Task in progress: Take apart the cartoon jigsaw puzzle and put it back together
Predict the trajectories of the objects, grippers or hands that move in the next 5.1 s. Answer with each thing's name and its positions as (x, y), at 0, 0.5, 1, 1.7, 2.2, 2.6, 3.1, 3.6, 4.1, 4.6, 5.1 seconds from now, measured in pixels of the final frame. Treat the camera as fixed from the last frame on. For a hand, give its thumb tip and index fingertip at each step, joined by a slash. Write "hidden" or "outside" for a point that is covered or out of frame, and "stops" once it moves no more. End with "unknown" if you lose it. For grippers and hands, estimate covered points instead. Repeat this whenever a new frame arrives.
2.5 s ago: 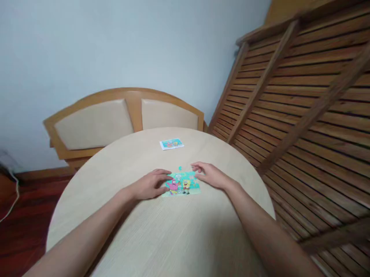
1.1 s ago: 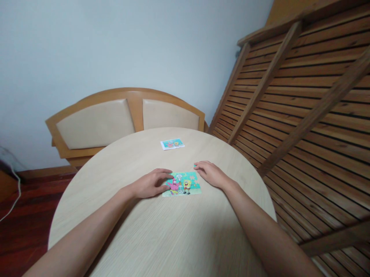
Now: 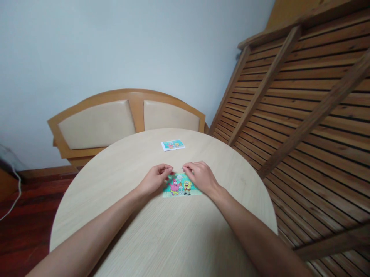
small turquoise puzzle piece: (183, 168) (174, 172) (167, 174) (166, 178) (166, 178) (165, 178) (165, 177) (164, 177) (165, 183) (166, 184) (159, 171)
left hand: (174, 169)/(174, 171) (175, 174)/(171, 173) (167, 175)/(167, 175) (165, 179)/(165, 180) (166, 178)/(166, 178) (166, 175)/(166, 177) (165, 173)/(165, 176) (164, 173)/(165, 177) (166, 180)/(166, 183) (167, 183)/(166, 187) (158, 171)/(159, 171)
right hand: (184, 168)/(183, 169) (177, 179)/(174, 177) (184, 193)/(180, 172) (197, 188)/(193, 169) (195, 190)/(191, 172) (195, 190)/(192, 172) (196, 190)/(192, 172) (196, 190)/(192, 172) (196, 189)/(192, 172) (196, 190)/(192, 172) (196, 186)/(193, 172)

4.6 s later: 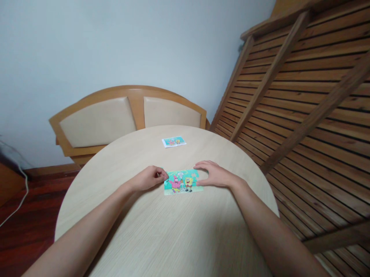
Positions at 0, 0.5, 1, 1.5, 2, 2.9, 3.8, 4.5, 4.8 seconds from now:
small turquoise puzzle piece: (166, 180) (160, 168) (161, 169) (163, 171) (161, 169) (164, 172) hidden hidden hidden
small turquoise puzzle piece: hidden hidden (208, 168) (208, 168) (205, 169) (205, 171) (175, 172) (168, 171) (168, 175)
left hand: (168, 179)/(167, 183) (158, 167)/(159, 168) (160, 170)/(160, 169) (162, 170)/(166, 171) (160, 169)/(162, 169) (164, 172)/(166, 172) (175, 172)/(178, 172) (167, 170)/(169, 171) (167, 174)/(167, 176)
right hand: (197, 186)/(192, 169) (197, 182)/(194, 168) (204, 172)/(202, 165) (205, 172)/(202, 165) (207, 171)/(205, 168) (205, 170)/(206, 169) (185, 176)/(183, 162) (187, 181)/(183, 167) (186, 187)/(181, 176)

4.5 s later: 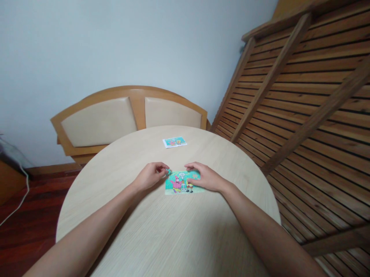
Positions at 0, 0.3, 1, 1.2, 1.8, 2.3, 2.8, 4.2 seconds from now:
small turquoise puzzle piece: hidden hidden hidden hidden hidden hidden (206, 176) (198, 167)
left hand: (168, 171)/(170, 172) (168, 174)/(169, 176) (168, 176)/(168, 178) (168, 177)/(168, 178) (162, 170)/(163, 167) (162, 168)/(162, 170) (175, 171)/(174, 172) (177, 185)/(180, 176)
right hand: (189, 181)/(184, 167) (188, 187)/(183, 177) (187, 187)/(183, 177) (188, 187)/(183, 178) (186, 185)/(182, 177) (207, 175)/(205, 172) (207, 175)/(206, 176) (198, 166)/(197, 168)

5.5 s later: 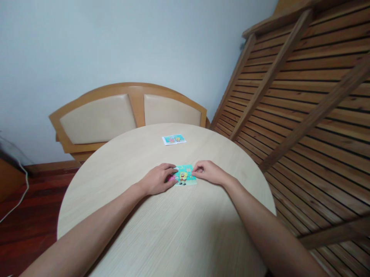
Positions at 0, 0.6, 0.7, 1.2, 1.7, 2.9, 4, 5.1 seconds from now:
left hand: (176, 180)/(179, 172) (177, 176)/(177, 173) (177, 176)/(178, 174) (177, 175)/(178, 174) (177, 175)/(178, 174) (176, 176)/(179, 175) (177, 177)/(182, 176) (179, 187)/(186, 180)
right hand: (192, 174)/(192, 174) (193, 171)/(192, 172) (193, 171)/(192, 172) (195, 169)/(189, 168) (192, 171)/(190, 169) (192, 172)/(189, 169) (187, 174)/(183, 172) (192, 168)/(189, 167)

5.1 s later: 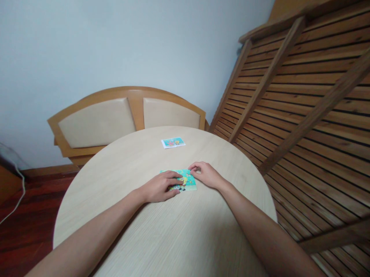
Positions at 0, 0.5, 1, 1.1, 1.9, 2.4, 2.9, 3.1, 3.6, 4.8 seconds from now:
left hand: (179, 192)/(186, 185) (179, 192)/(186, 185) (179, 192)/(186, 186) (179, 192)/(186, 185) (179, 192)/(185, 185) (176, 193)/(184, 183) (171, 193)/(174, 172) (170, 194)/(174, 172) (170, 195)/(174, 174) (170, 194)/(175, 177)
right hand: (191, 172)/(188, 171) (189, 174)/(188, 174) (189, 176)/(187, 174) (189, 176)/(187, 174) (195, 174)/(187, 177) (194, 174)/(187, 176) (187, 194)/(182, 169) stops

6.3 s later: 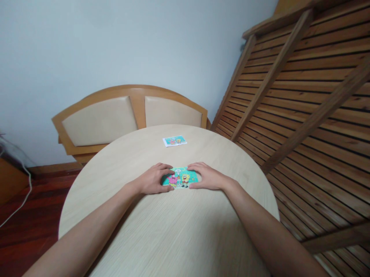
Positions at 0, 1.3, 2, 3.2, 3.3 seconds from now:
cartoon jigsaw puzzle: (180, 178) (181, 178) (182, 177) (201, 151) (204, 148)
left hand: (173, 190)/(176, 174) (173, 190)/(177, 174) (175, 188)/(177, 174) (174, 181)/(175, 168) (175, 181)/(174, 168)
right hand: (190, 189)/(186, 170) (190, 189)/(185, 172) (189, 188)/(183, 171) (186, 167)/(195, 158) (188, 161)/(197, 153)

